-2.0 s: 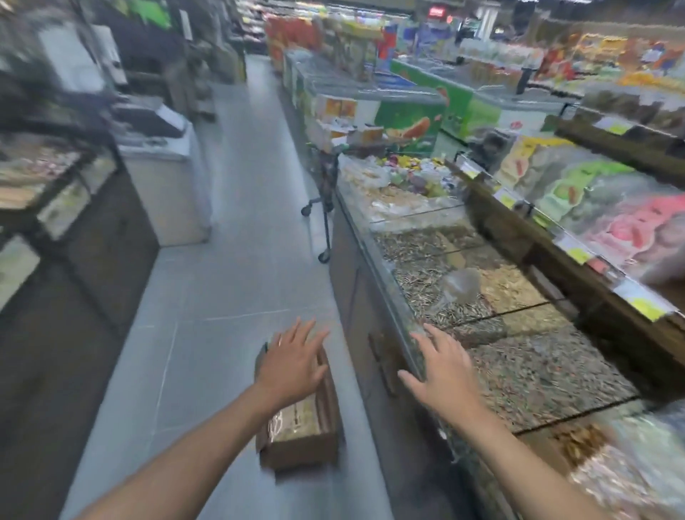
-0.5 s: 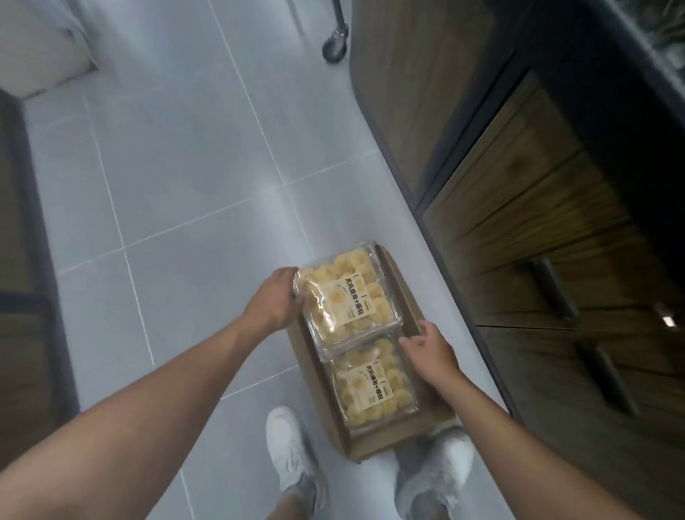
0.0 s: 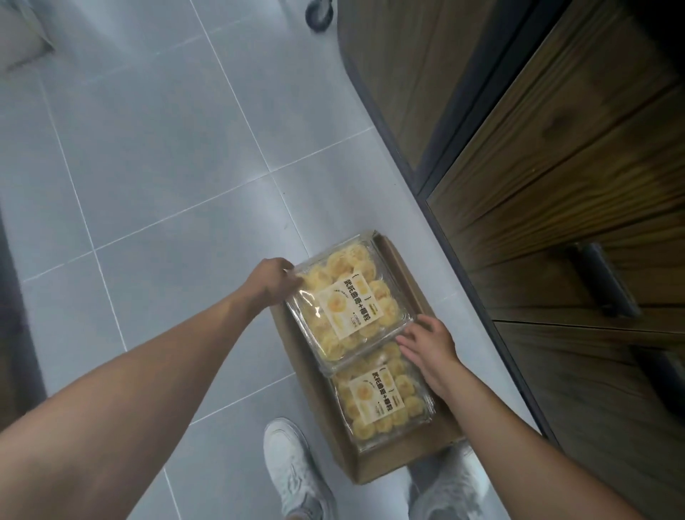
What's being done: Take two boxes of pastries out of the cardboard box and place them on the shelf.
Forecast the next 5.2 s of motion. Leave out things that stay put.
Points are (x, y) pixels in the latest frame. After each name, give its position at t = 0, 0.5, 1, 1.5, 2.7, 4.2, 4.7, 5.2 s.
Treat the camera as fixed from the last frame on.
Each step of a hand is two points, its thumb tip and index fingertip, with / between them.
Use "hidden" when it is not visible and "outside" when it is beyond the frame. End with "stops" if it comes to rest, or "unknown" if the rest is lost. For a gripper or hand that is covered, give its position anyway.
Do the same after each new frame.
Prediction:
clear box of yellow coconut cookies: (347, 301) (352, 316) (322, 321) (202, 328) (131, 344) hidden hidden hidden
clear box of yellow coconut cookies: hidden (339, 289) (339, 289) (334, 302) (412, 341) hidden hidden hidden
left hand: (300, 279)/(290, 275) (324, 318)/(318, 311) (294, 341)/(293, 323) (185, 352)/(176, 331) (102, 399)/(92, 367) unknown
right hand: (405, 330)/(414, 321) (421, 301)/(421, 295) (414, 288)/(408, 287) (364, 332)/(375, 335) (435, 343)/(437, 321) unknown

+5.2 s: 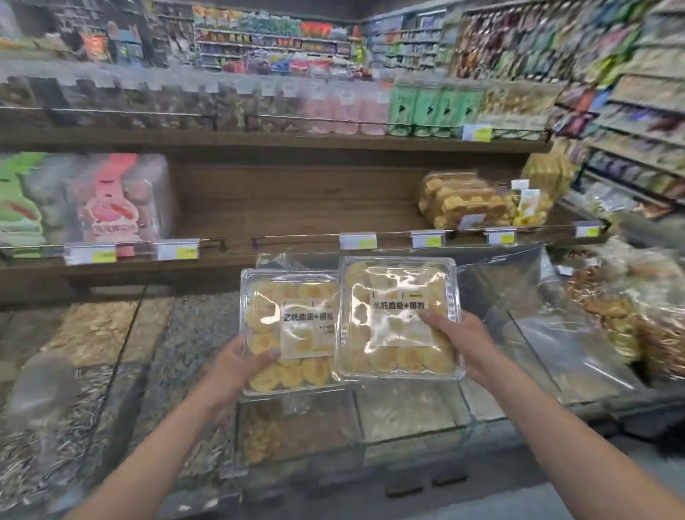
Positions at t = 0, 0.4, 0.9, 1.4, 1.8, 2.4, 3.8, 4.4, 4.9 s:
clear box of yellow coconut cookies: (299, 330) (344, 277) (382, 214) (379, 198) (384, 197) (384, 196) hidden (398, 181) (398, 181)
clear box of yellow coconut cookies: (399, 317) (432, 285) (468, 229) (476, 207) (466, 209) (464, 210) (403, 180) (389, 196) (390, 195)
left hand: (286, 349)/(270, 334) (334, 286)/(319, 273) (384, 222)/(369, 222) (376, 202)/(365, 199) (378, 206)/(370, 200) (378, 206)/(365, 198) (380, 200)/(373, 192) (367, 214)/(356, 204) (367, 214)/(356, 207)
right hand: (419, 316)/(424, 315) (448, 283)/(456, 283) (479, 223)/(484, 232) (490, 205)/(504, 204) (480, 208)/(484, 208) (479, 208)/(478, 211) (418, 184)/(421, 178) (405, 208)/(406, 200) (403, 214)/(413, 203)

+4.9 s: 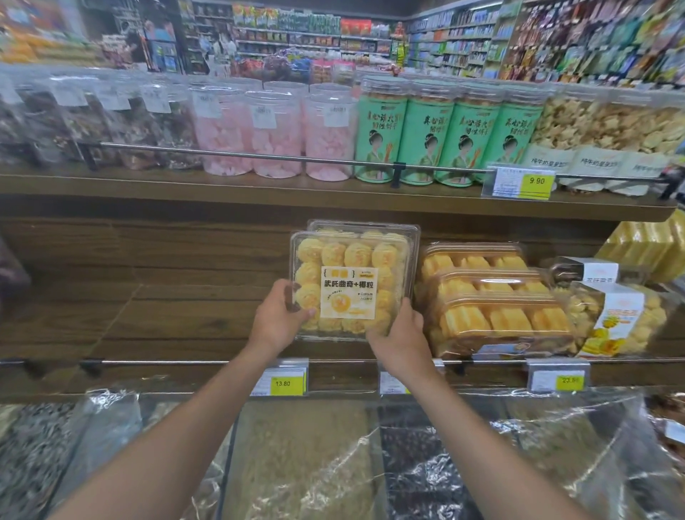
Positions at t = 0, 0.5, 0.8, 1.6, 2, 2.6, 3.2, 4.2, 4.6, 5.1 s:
left hand: (312, 309)/(297, 295) (322, 306)/(301, 302) (326, 307)/(303, 300) (231, 382)/(206, 329) outside unknown
right hand: (368, 326)/(394, 298) (357, 334)/(385, 298) (362, 339)/(383, 303) (305, 399)/(317, 342) outside/(40, 488) unknown

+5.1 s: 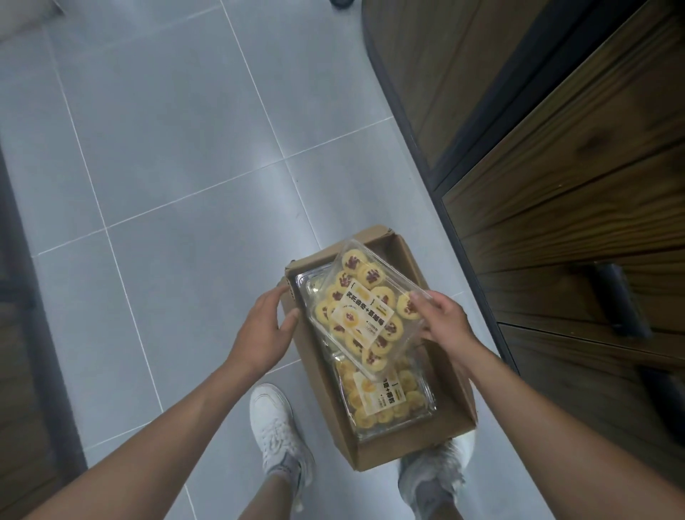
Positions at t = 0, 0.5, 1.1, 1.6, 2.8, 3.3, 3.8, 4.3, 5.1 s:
clear box of cranberry-topped cookies: (366, 309) (376, 329) (340, 322) (224, 326) (187, 333) (5, 320) hidden hidden hidden
clear box of green almond cookies: (338, 303) (338, 303) (338, 303) (338, 303) (401, 323) (553, 457) hidden hidden hidden
left hand: (296, 310)/(288, 285) (353, 291)/(349, 304) (318, 304)/(313, 307) (199, 319)/(195, 318) (126, 324)/(129, 333) outside unknown
right hand: (411, 296)/(409, 299) (435, 289)/(422, 297) (411, 282)/(397, 292) (367, 331)/(374, 335) (407, 356)/(415, 344) outside/(545, 445) unknown

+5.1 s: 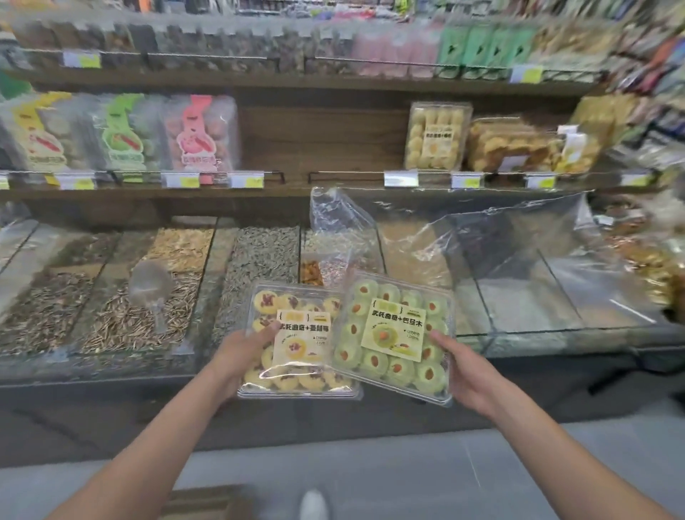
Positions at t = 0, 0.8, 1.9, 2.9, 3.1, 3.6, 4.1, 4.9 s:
clear box of cranberry-topped cookies: (300, 342) (392, 215) (439, 134) (440, 142) stops
clear box of green almond cookies: (394, 336) (472, 223) (511, 156) (495, 163) (490, 165) (468, 135) (443, 127) (442, 134)
left hand: (288, 319)/(279, 332) (390, 200)/(372, 215) (431, 133)/(420, 133) (430, 145)/(411, 139) (427, 146)/(409, 139) (445, 138)/(440, 147) (421, 148)/(414, 139) (418, 153)/(409, 143)
right hand: (432, 335)/(416, 337) (491, 221)/(483, 238) (526, 148)/(528, 171) (511, 156)/(507, 174) (504, 153)/(503, 177) (482, 132)/(479, 139) (459, 141)/(464, 131) (458, 147)/(467, 136)

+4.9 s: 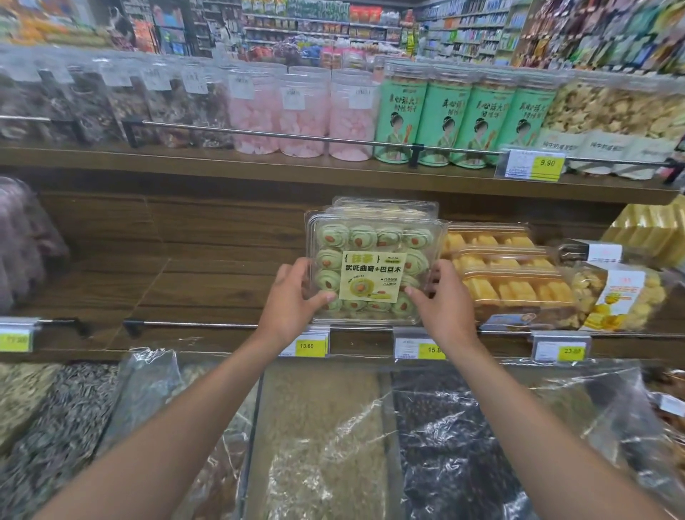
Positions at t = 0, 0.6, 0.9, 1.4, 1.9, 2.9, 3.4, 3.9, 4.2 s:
clear box of green almond cookies: (372, 269) (374, 283) (374, 284) (374, 289) (374, 289) hidden hidden hidden hidden
left hand: (332, 294)/(318, 273) (339, 311)/(322, 284) (335, 312)/(322, 286) (284, 339)/(271, 300) (84, 487)/(49, 423) unknown
right hand: (406, 288)/(424, 272) (407, 309)/(426, 280) (401, 319)/(429, 287) (374, 355)/(397, 314) (204, 458)/(224, 380) unknown

